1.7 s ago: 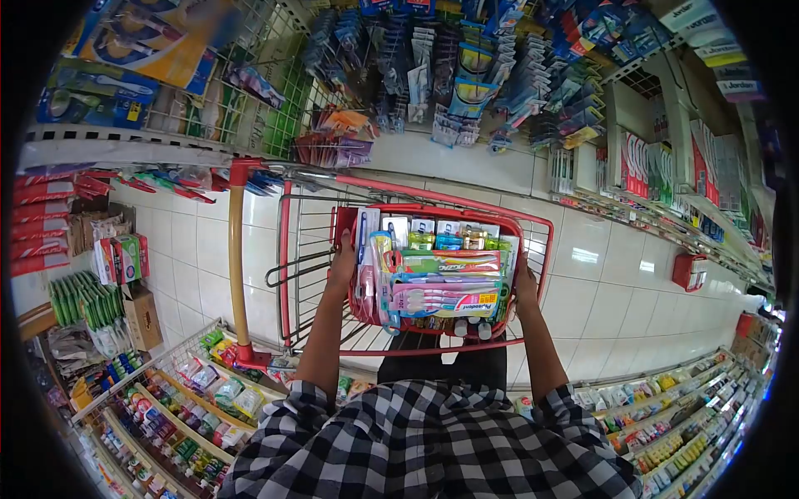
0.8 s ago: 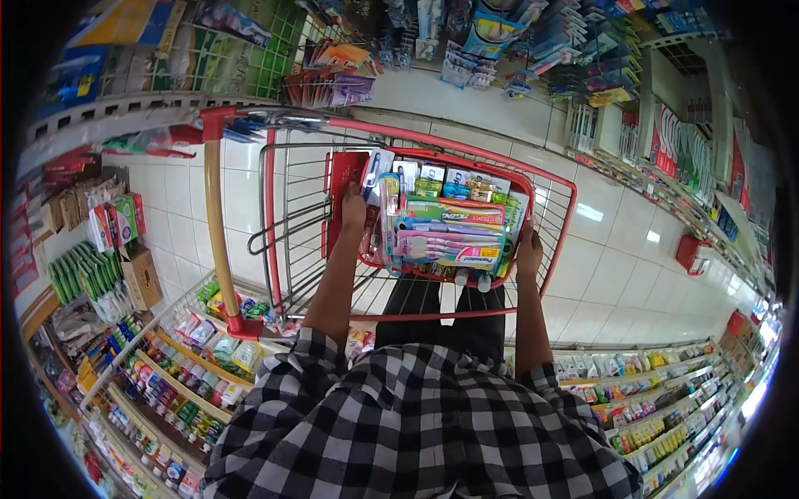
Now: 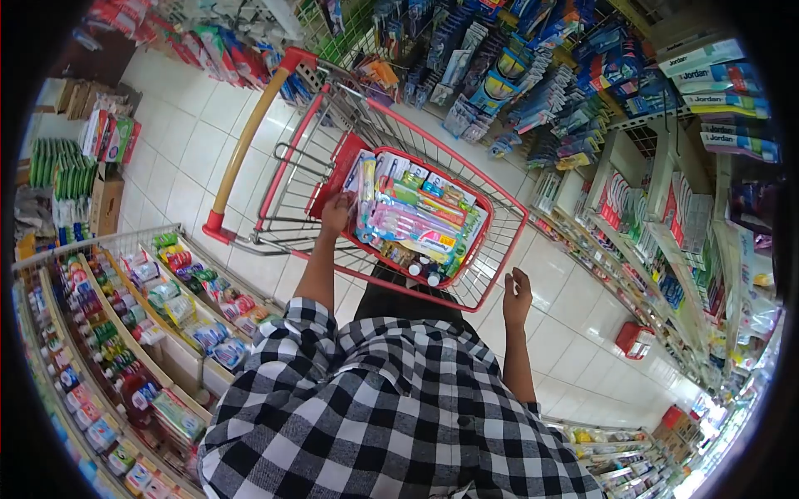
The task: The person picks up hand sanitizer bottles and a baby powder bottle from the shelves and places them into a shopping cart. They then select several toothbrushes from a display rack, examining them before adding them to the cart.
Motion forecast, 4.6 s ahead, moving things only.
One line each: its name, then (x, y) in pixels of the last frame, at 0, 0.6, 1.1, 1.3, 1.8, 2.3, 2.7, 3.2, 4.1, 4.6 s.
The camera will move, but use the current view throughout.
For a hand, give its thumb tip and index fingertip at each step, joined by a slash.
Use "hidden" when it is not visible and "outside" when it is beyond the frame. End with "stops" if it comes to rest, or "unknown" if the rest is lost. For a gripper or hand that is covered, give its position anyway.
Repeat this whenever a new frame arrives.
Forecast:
blue-yellow pack with pink toothbrush: (366, 200) (355, 215) (403, 224) (419, 217) (360, 215) (241, 227) (187, 196) (168, 158) hidden hidden
left hand: (346, 196)/(348, 195) (341, 247)/(342, 240) (374, 216)/(374, 219) (388, 214)/(387, 218) (358, 239)/(348, 230) (203, 243)/(197, 210) (77, 221)/(87, 180) (71, 162)/(79, 132) (266, 199)/(254, 175) (267, 194)/(256, 168)
right hand: (509, 277)/(516, 271) (501, 332)/(505, 333) (489, 344)/(485, 349) (453, 360)/(447, 367) (486, 321)/(482, 321) (287, 292)/(282, 252) (233, 270)/(234, 244) (193, 231)/(197, 204) unknown

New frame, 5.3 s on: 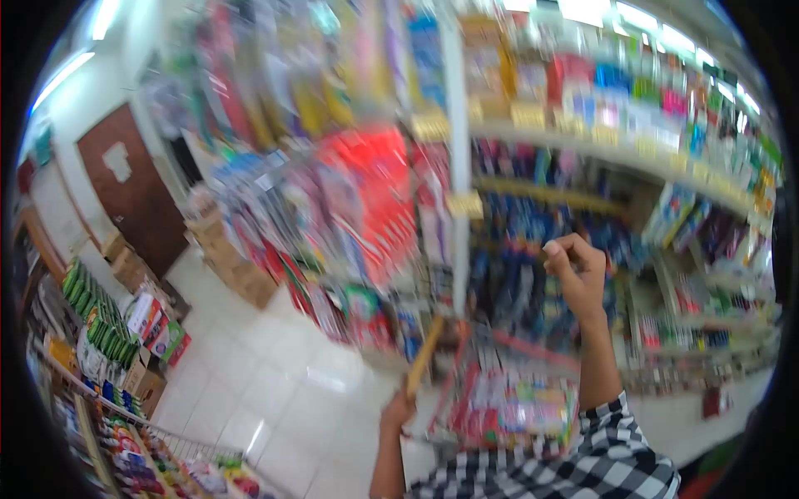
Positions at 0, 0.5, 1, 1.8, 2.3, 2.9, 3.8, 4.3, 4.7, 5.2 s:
red and white Metoo toothbrush pack: hidden (485, 382) (473, 389) (575, 321) (618, 334) (561, 356) (382, 359) (329, 277) (349, 321) (365, 279)
left hand: (413, 394)/(403, 375) (412, 387)/(402, 367) (412, 385)/(402, 367) (446, 378)/(438, 369) (619, 347)/(617, 342) (562, 365)/(560, 356) (378, 382)/(380, 364) (309, 313)/(317, 287) (340, 346)/(346, 328) (340, 336)/(345, 309)
right hand: (549, 246)/(549, 255) (498, 397)/(501, 395) (472, 388)/(476, 366) (596, 353)/(599, 336) (621, 384)/(625, 366) unknown

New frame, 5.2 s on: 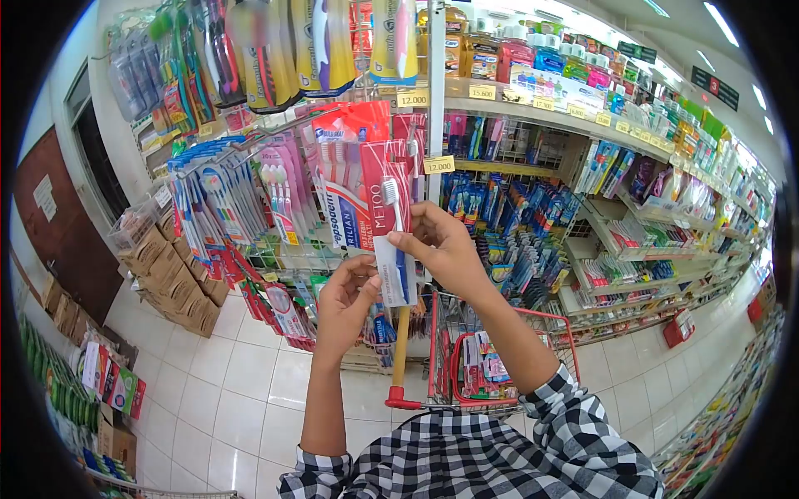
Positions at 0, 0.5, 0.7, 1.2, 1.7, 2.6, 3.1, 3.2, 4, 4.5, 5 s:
red and white Metoo toothbrush pack: (391, 225) (400, 219) (399, 222) (412, 180) (404, 188) stops
pink three-toothbrush pack: (512, 366) (512, 366) (512, 366) (512, 366) (512, 366) (512, 366) (507, 365) (506, 370) (529, 309) (325, 309) (237, 247)
left hand: (380, 281)/(376, 257) (386, 271)/(377, 236) (385, 274)/(376, 238) (393, 291)/(390, 268) (420, 369)/(417, 352) (483, 357)/(475, 335) (490, 363)/(485, 357) (487, 365)/(482, 365) (534, 314)/(528, 307) (329, 306)/(316, 295) (242, 245)/(220, 228)
right hand: (394, 238)/(403, 225) (401, 225)/(410, 215) (402, 223)/(410, 217) (412, 194)/(422, 190) (450, 246)/(460, 243) (528, 351)/(528, 350) (532, 349)/(530, 338) (536, 360)/(533, 345) (555, 347)/(563, 317) (487, 396)/(491, 385) (446, 425)/(461, 400)

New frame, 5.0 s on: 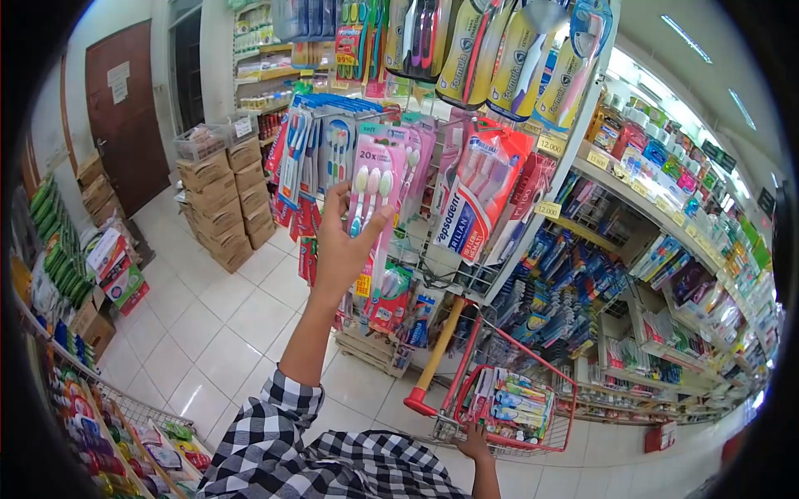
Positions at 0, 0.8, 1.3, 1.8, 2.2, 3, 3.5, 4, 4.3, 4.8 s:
pink three-toothbrush pack: (372, 210) (368, 198) (363, 205) (385, 187) (388, 176) (359, 160) stops
blue-yellow pack with yellow toothbrush: (518, 417) (518, 417) (518, 417) (518, 417) (518, 417) (518, 417) (518, 417) (506, 416) (514, 405) (503, 371)
left hand: (387, 211)/(362, 185) (373, 187)/(356, 160) (372, 188)/(358, 165) (395, 182)/(377, 157) (411, 187)/(384, 156) (402, 273)/(375, 250) (437, 355)/(421, 338) (415, 336)/(405, 321) (408, 330)/(399, 316) (483, 378)/(483, 373)
right hand: (447, 440)/(467, 422) (442, 437)/(472, 423) (442, 436)/(473, 422) (443, 436)/(472, 421) (443, 436)/(473, 421) (488, 438)/(492, 432) (530, 429)/(536, 418) (514, 428)/(521, 414) (521, 424)/(534, 412) (489, 392)/(514, 378)

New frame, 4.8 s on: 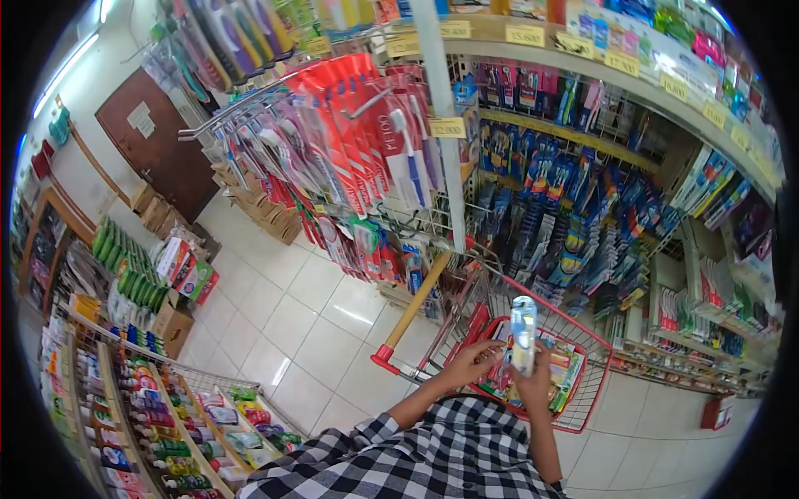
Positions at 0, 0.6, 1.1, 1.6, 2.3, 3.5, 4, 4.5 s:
blue-yellow pack with yellow toothbrush: (523, 334) (405, 304) (379, 297) (374, 301) (517, 372) outside outside (578, 457)
left hand: (495, 354)/(497, 346) (395, 301)/(397, 305) (366, 298)/(373, 294) (365, 303)/(370, 297) (451, 399)/(465, 383) outside (471, 434)/(465, 438) (347, 391)/(354, 389)
right hand: (507, 366)/(535, 343) (400, 343)/(407, 336) (370, 335)/(378, 331) (366, 338)/(374, 334) (496, 383)/(504, 384) outside outside (567, 460)/(565, 461)

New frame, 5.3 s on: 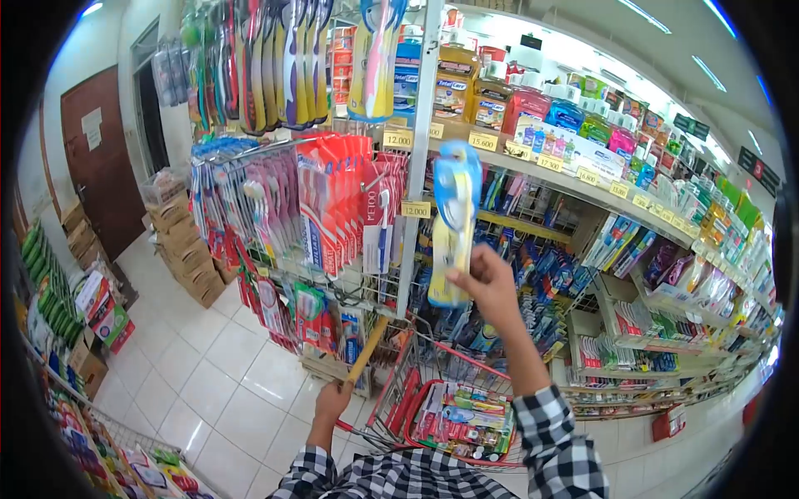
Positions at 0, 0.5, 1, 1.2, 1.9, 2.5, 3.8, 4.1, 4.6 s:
blue-yellow pack with yellow toothbrush: (453, 225) (418, 49) (391, 43) (395, 32) (383, 37) (366, 33) hidden hidden hidden
blue-yellow pack with purple toothbrush: (476, 419) (476, 419) (476, 419) (476, 419) (476, 419) (476, 419) (476, 419) (458, 405) (461, 412)
right hand: (449, 273)/(461, 267) (415, 92)/(424, 85) (383, 65)/(398, 69) (385, 54)/(401, 60) (370, 58)/(389, 60) (385, 134)/(415, 124) (490, 435)/(494, 437) (477, 416)/(482, 402) (479, 418)/(484, 410)

